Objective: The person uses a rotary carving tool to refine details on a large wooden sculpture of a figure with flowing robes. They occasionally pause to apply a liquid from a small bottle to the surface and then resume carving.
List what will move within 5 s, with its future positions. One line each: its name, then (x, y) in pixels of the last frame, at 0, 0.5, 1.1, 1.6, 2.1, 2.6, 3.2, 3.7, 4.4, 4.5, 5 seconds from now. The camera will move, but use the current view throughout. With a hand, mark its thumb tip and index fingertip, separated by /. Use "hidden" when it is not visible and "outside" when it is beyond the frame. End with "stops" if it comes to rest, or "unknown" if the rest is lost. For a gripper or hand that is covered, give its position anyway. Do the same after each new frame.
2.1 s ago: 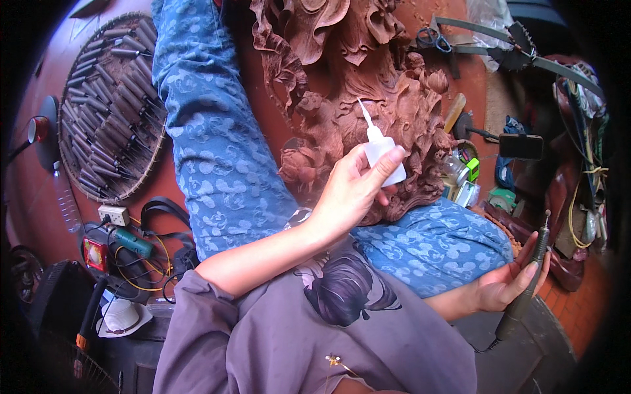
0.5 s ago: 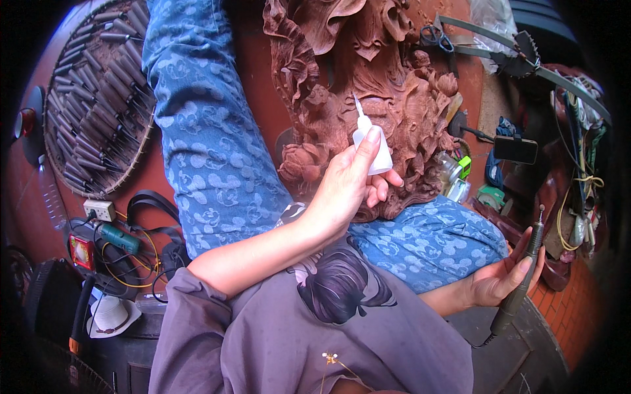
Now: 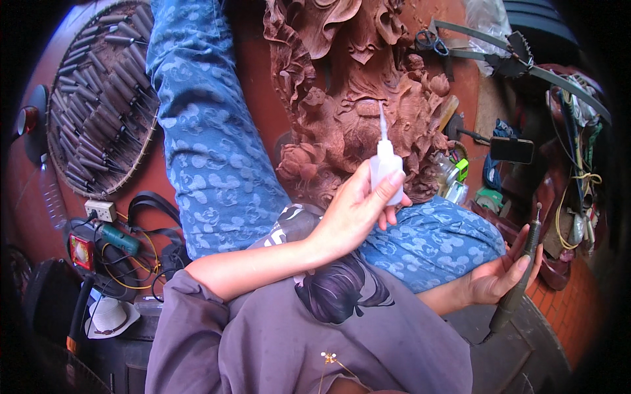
small white glue bottle: (386, 174) (364, 169) (245, 113) (171, 68) (131, 47) (96, 211) (117, 205) stops
dark green rotary carving tool: (518, 277) (516, 276) (514, 278) (517, 275) (520, 275) (521, 265) (513, 257) (431, 191) (384, 161) (383, 160) (390, 163)
left hand: (395, 175)/(398, 176) (378, 192)/(372, 165) (266, 119)/(255, 89) (247, 28)/(238, 26) (142, 45)/(120, 47) (100, 206)/(91, 213) (119, 199)/(111, 198) (420, 180)/(429, 189) (365, 140)/(392, 142) (363, 136)/(390, 138) (371, 136)/(397, 142)
right hand: (529, 261)/(538, 242) (526, 264)/(536, 245) (524, 267)/(534, 248) (528, 264)/(537, 244) (529, 254)/(537, 235) (533, 238)/(541, 221) (519, 244)/(530, 215) (411, 167)/(428, 140) (358, 132)/(370, 112) (358, 131)/(368, 111) (365, 135)/(374, 112)

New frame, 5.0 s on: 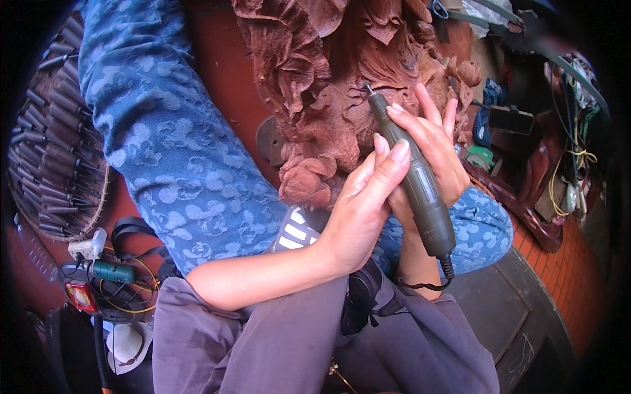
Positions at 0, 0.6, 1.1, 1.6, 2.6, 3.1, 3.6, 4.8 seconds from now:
dark green rotary carving tool: (417, 178) (420, 177) (420, 176) (421, 178) (489, 186) (466, 126) (460, 93) (461, 90)
left hand: (395, 146)/(420, 144) (399, 151)/(422, 145) (398, 150)/(421, 145) (400, 153)/(422, 147) (490, 185)/(483, 200) (443, 116)/(473, 110) (431, 99)/(466, 81) (432, 105)/(465, 92)
right hand: (383, 138)/(396, 110) (383, 139)/(397, 113) (385, 140)/(399, 114) (387, 139)/(403, 115) (445, 162)/(453, 126) (413, 109)/(402, 83) (395, 75)/(383, 48) (401, 84)/(392, 57)

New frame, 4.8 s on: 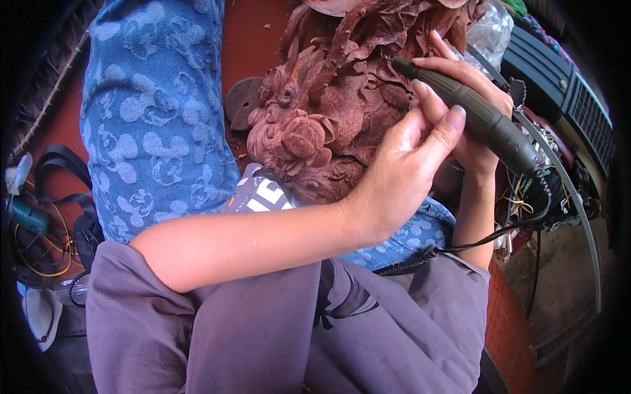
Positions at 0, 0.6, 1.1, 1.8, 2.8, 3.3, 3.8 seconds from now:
dark green rotary carving tool: (471, 110) (465, 114) (467, 120) (464, 122) (459, 120) stops
left hand: (454, 110)/(471, 113) (448, 109)/(465, 110) (448, 118)/(463, 120) (446, 122)/(460, 127) (443, 113)/(459, 120) unknown
right hand: (420, 87)/(422, 64) (415, 85)/(417, 66) (414, 91)/(417, 71) (418, 98)/(420, 75) (416, 95)/(422, 71) (416, 100)/(420, 81) (415, 100)/(418, 74)

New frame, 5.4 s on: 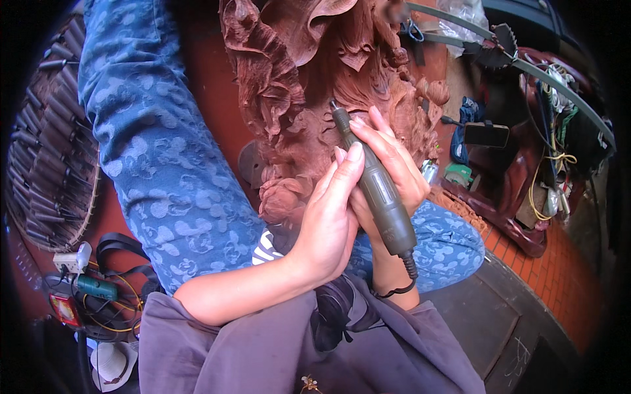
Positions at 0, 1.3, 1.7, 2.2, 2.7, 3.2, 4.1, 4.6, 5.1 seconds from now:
dark green rotary carving tool: (376, 185) (380, 185) (376, 191) (383, 214) (396, 214) (389, 218) (269, 275) (295, 259) (337, 265)
left hand: (347, 152)/(369, 136) (350, 154)/(372, 139) (351, 160)/(367, 145) (358, 184)/(372, 166) (375, 196)/(384, 190) (380, 191)/(376, 176) (248, 263)/(268, 217) (307, 238)/(304, 207) (344, 261)/(334, 236)
right hand: (345, 153)/(361, 127) (352, 157)/(362, 129) (354, 163)/(364, 134) (375, 173)/(379, 150) (392, 186)/(394, 162) (383, 196)/(395, 168) (412, 190)/(414, 193) (390, 171)/(400, 174) (393, 177)/(401, 181)

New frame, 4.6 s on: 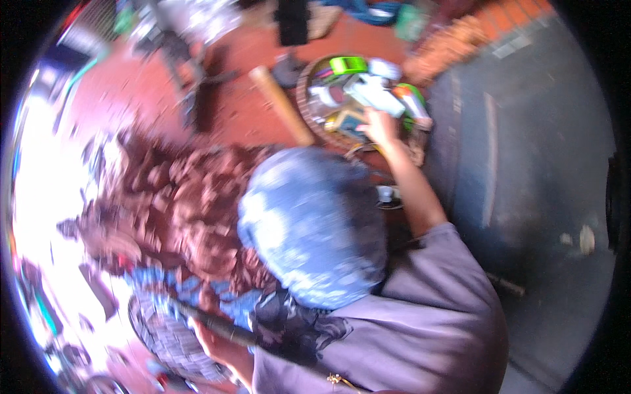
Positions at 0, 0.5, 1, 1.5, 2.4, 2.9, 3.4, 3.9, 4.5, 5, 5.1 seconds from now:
dark green rotary carving tool: (217, 325) (229, 319) (204, 301) (210, 299) (220, 313) (246, 345) (247, 350) (240, 329) (243, 317) stops
left hand: (197, 319)/(208, 301) (214, 320)/(229, 303) (192, 300)/(211, 281) (190, 299)/(213, 280) (196, 313)/(207, 291) (226, 344)/(235, 324) (232, 347)/(242, 326) (240, 339)/(228, 326) (244, 317)/(246, 328) (251, 311)/(250, 329) (250, 314)/(250, 331)
right hand: (359, 130)/(370, 118) (375, 125)/(384, 117) (386, 121)/(398, 119) (395, 122)/(405, 120) (369, 117)/(374, 102) outside outside (262, 350)/(252, 333) (265, 329)/(248, 307) (264, 331)/(251, 314) (264, 333)/(252, 318)

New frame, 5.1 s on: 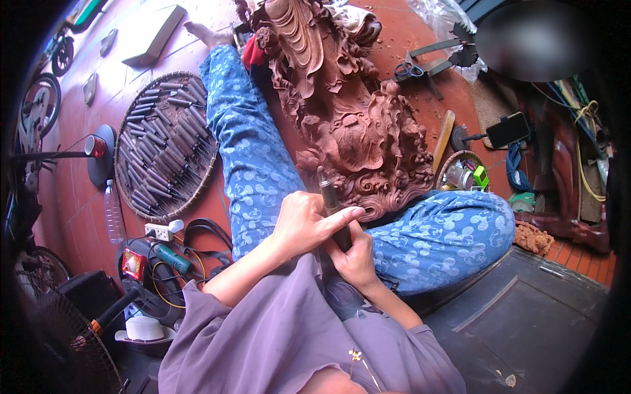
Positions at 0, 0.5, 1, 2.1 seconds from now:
dark green rotary carving tool: (335, 213) (333, 215) (325, 213) (358, 198)
left hand: (352, 213)/(315, 222) (350, 215)/(322, 227) (332, 195)/(335, 216) (372, 195)/(363, 208)
right hand: (325, 236)/(334, 217) (320, 249)/(320, 242) (356, 241)/(366, 216) (473, 42)/(475, 40)

